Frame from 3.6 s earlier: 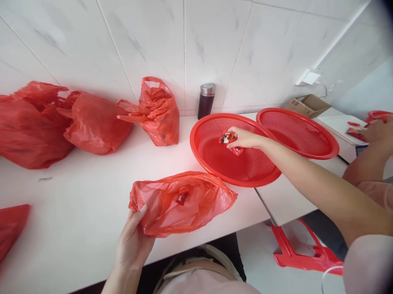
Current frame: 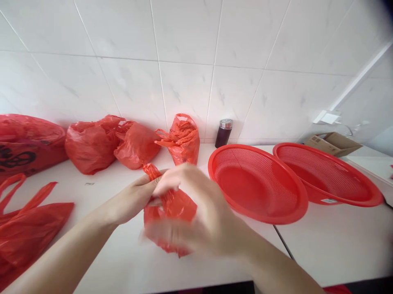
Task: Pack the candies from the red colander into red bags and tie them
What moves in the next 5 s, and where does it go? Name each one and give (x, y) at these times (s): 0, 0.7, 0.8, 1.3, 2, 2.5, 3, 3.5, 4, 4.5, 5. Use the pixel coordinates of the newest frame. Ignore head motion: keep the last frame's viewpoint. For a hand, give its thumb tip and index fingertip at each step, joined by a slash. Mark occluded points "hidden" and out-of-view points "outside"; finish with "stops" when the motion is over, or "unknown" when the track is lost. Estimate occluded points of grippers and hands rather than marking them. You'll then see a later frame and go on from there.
small red plastic bag of candies: (172, 214) (172, 205) (171, 204) (172, 207) (172, 190) (174, 196) (171, 199) (171, 199) (172, 199) (172, 204) (163, 204)
left hand: (171, 179)/(173, 187) (170, 193)/(175, 196) (161, 190)/(171, 190) (163, 172)/(168, 177) (160, 169)/(162, 175) (165, 173)/(167, 177) (155, 175)/(158, 181) (159, 182)/(162, 184) (159, 178)/(161, 180) (168, 182)/(167, 189) (154, 176)/(156, 179)
right hand: (161, 202)/(163, 184) (181, 171)/(171, 170) (179, 171)/(170, 169) (185, 179)/(188, 192) (182, 192)/(188, 190) (182, 183)/(190, 183) (186, 189)/(191, 190) (178, 191)/(184, 190) (185, 194)/(183, 196) (183, 198)/(180, 200) (173, 198)/(177, 205)

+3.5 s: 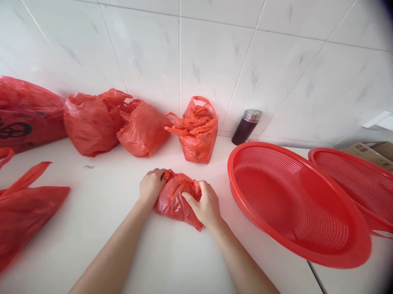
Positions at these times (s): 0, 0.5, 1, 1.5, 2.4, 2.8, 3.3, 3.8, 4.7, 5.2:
small red plastic bag of candies: (178, 198) (179, 197) (179, 204) (169, 208) (163, 218) (177, 219) (180, 217) (167, 223) (187, 243) (179, 243)
left hand: (166, 175)/(168, 178) (166, 171)/(168, 173) (176, 177)/(174, 186) (160, 169)/(163, 174) (147, 162)/(161, 168) (145, 156)/(149, 138) (182, 206)/(176, 202) (155, 228)/(152, 222) (173, 235)/(173, 238) (189, 218)/(187, 218)
right hand: (188, 192)/(195, 190) (195, 194)/(193, 197) (193, 198)/(189, 201) (184, 206)/(188, 214) (194, 190)/(202, 178) (194, 202)/(186, 201) (208, 190)/(208, 181) (185, 204)/(182, 204) (200, 208)/(189, 209) (188, 207)/(190, 190)

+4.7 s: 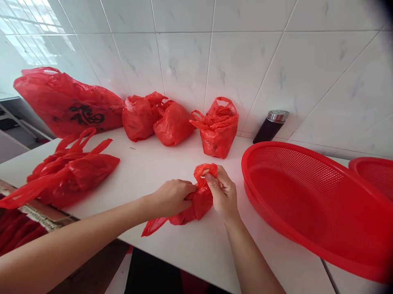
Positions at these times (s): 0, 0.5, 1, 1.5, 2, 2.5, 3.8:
small red plastic bag of candies: (195, 203) (190, 202) (176, 196) (85, 181) (84, 182) (82, 184) (76, 188)
bunch of tied red bags: (75, 176) (75, 176) (75, 176) (75, 176) (75, 176) (75, 176) (67, 173)
left hand: (186, 200)/(185, 201) (200, 184)/(198, 187) (176, 178)/(176, 174) (88, 165)/(88, 160) unknown
right hand: (208, 175)/(200, 174) (200, 177)/(203, 167) (202, 176)/(201, 175) (193, 182)/(193, 179) (193, 182)/(192, 181) (191, 183)/(190, 184) (189, 187)/(189, 189)

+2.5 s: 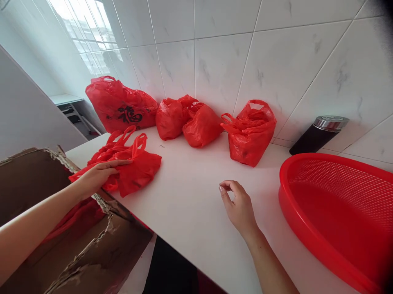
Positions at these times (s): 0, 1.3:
bunch of tied red bags: (144, 163) (125, 162)
left hand: (123, 170)/(133, 161) (132, 161)/(129, 166)

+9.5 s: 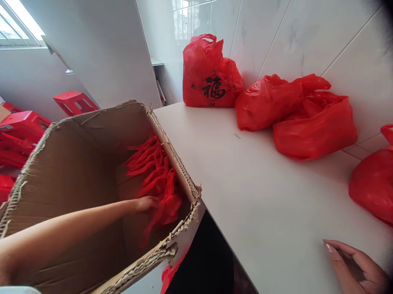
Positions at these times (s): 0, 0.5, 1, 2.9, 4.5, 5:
small red plastic bag of candies: (166, 211) (172, 217) (168, 197) (163, 196) hidden hidden
left hand: (166, 203)/(165, 205) (167, 226)/(168, 218) (174, 198)/(173, 194) (166, 175)/(158, 166) (335, 140)/(314, 125) outside

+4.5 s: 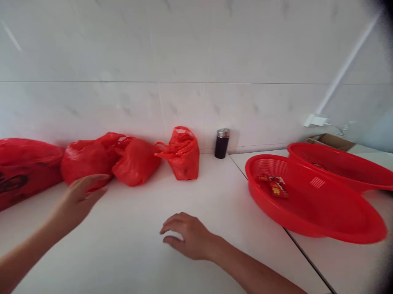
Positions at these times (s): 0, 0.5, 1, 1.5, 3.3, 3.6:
empty red plastic bag: hidden hidden (189, 143) (214, 132) (197, 208) (200, 217)
left hand: (107, 186)/(105, 178) (195, 165)/(170, 163) (194, 168)/(175, 160) (190, 163)/(169, 159) (196, 138)/(192, 132) (197, 200)/(197, 193)
right hand: (164, 243)/(159, 238) (212, 202)/(210, 186) (187, 150)/(187, 143) (221, 127)/(216, 127) (211, 183)/(211, 191) (219, 178)/(217, 184)

